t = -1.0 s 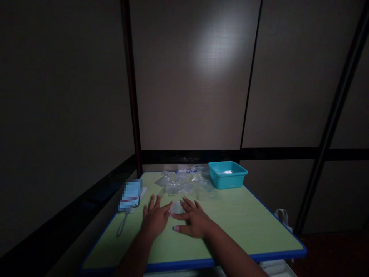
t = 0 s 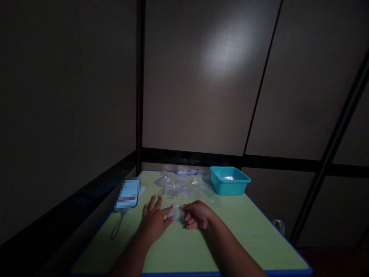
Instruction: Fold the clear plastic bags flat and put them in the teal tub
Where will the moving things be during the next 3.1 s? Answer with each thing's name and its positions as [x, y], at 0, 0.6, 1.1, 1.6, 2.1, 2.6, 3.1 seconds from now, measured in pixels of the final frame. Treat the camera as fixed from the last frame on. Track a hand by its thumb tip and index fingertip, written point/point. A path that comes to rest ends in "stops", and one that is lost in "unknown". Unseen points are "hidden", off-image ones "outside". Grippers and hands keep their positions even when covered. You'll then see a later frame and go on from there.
small folded clear plastic bag: [178, 213] [178, 213] [176, 213] [172, 215] [171, 215] [170, 208] [172, 207]
left hand: [170, 218]/[172, 206] [171, 219]/[172, 206] [172, 221]/[172, 207] [167, 204]/[169, 195] [172, 208]/[170, 212] [171, 206]/[169, 207] [172, 205]/[172, 206]
right hand: [183, 205]/[183, 212] [178, 204]/[180, 208] [179, 204]/[182, 209] [176, 212]/[180, 212] [176, 208]/[179, 211] [174, 208]/[178, 207] [176, 204]/[180, 206]

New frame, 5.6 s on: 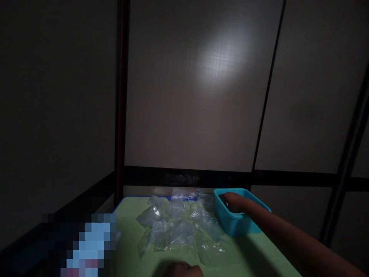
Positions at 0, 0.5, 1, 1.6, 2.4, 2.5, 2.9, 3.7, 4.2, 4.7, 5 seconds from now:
large clear plastic bag: hidden hidden hidden [173, 230] [176, 227] [176, 225] [170, 210] [171, 232] [162, 221] [186, 228] [175, 229]
crinkled clear plastic bag: hidden hidden hidden [199, 228] [198, 224] [199, 224] [203, 222] [198, 246] [203, 231] hidden hidden
right hand: [226, 209]/[222, 206] [224, 210]/[223, 207] [226, 191]/[221, 191] [184, 245]/[184, 228] [206, 213]/[205, 217] [206, 212]/[206, 217] [211, 209]/[212, 199] [207, 211]/[203, 219] [208, 208]/[206, 213] [193, 229]/[192, 237] [192, 234]/[193, 243]

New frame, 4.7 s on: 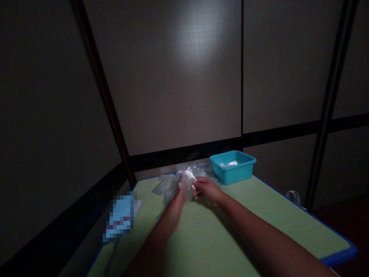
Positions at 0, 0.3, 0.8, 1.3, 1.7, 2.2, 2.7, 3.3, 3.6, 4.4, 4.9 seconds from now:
large clear plastic bag: [187, 183] [179, 186] [183, 190] [183, 196] [188, 229] [187, 245] [193, 243] [199, 245] [199, 240] [189, 244] [191, 238]
left hand: [181, 185]/[185, 176] [165, 180]/[169, 173] [157, 180]/[163, 175] [165, 197]/[164, 190] [160, 226]/[160, 223] [162, 233]/[157, 213] [189, 268]/[182, 232] [190, 233]/[191, 207] [197, 231]/[194, 202] [181, 217]/[180, 203] [172, 204]/[173, 199]
right hand: [192, 182]/[193, 189] [192, 186]/[195, 192] [202, 185]/[202, 187] [198, 180]/[200, 179] [201, 196]/[198, 190] [204, 212]/[198, 211] [193, 200]/[191, 200] [192, 200]/[185, 188] [193, 195]/[189, 183] [192, 241]/[187, 210] [191, 205]/[195, 198]

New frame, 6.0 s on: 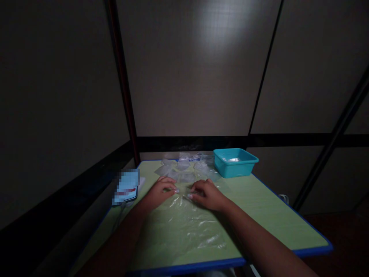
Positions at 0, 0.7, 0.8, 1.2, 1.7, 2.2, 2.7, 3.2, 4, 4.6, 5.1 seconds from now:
left hand: [177, 190]/[177, 192] [183, 195]/[185, 193] [184, 197]/[186, 192] [183, 200]/[188, 192] [184, 202]/[188, 193] [184, 207]/[190, 195] [184, 209]/[189, 197] [185, 209]/[189, 195] [183, 215]/[186, 199] unknown
right hand: [190, 197]/[191, 193] [193, 191]/[199, 198] [195, 196]/[201, 198] [203, 213]/[200, 200] [210, 193]/[203, 190] [206, 196]/[204, 196] [204, 195]/[204, 196] [200, 197]/[204, 202] [193, 182]/[193, 194] [200, 178]/[204, 191] [194, 182]/[192, 195]

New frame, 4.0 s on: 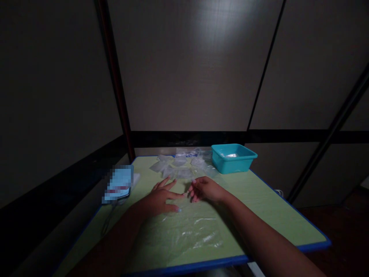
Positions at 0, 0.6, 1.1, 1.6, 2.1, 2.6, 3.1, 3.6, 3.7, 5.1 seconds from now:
large clear plastic bag: [182, 225] [183, 225] [182, 225] [180, 222] [172, 220] [170, 219] [177, 214] [179, 209] [178, 209] [176, 212]
right hand: [190, 178]/[190, 191] [197, 174]/[201, 188] [191, 178]/[189, 192] [190, 179]/[191, 187] outside/[169, 269] [190, 266]/[164, 239] [182, 214]/[174, 216] [186, 206]/[176, 207] [186, 210]/[176, 207] [198, 222]/[196, 221]

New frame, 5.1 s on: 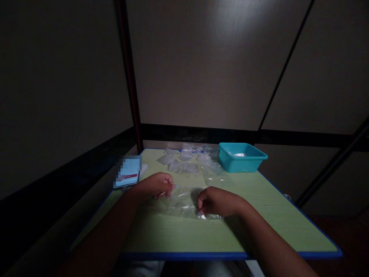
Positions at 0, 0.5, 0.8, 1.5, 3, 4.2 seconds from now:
large clear plastic bag: [180, 203] [181, 203] [179, 204] [179, 212] [180, 220] [188, 218]
left hand: [174, 189]/[171, 189] [176, 177]/[175, 180] [195, 240]/[204, 209] [173, 252]/[181, 225] [166, 255]/[179, 240] [160, 210]/[158, 215]
right hand: [202, 215]/[200, 214] [200, 219]/[199, 215] [199, 219]/[199, 216] [200, 238]/[197, 226] [204, 255]/[192, 249] [220, 224]/[218, 227]

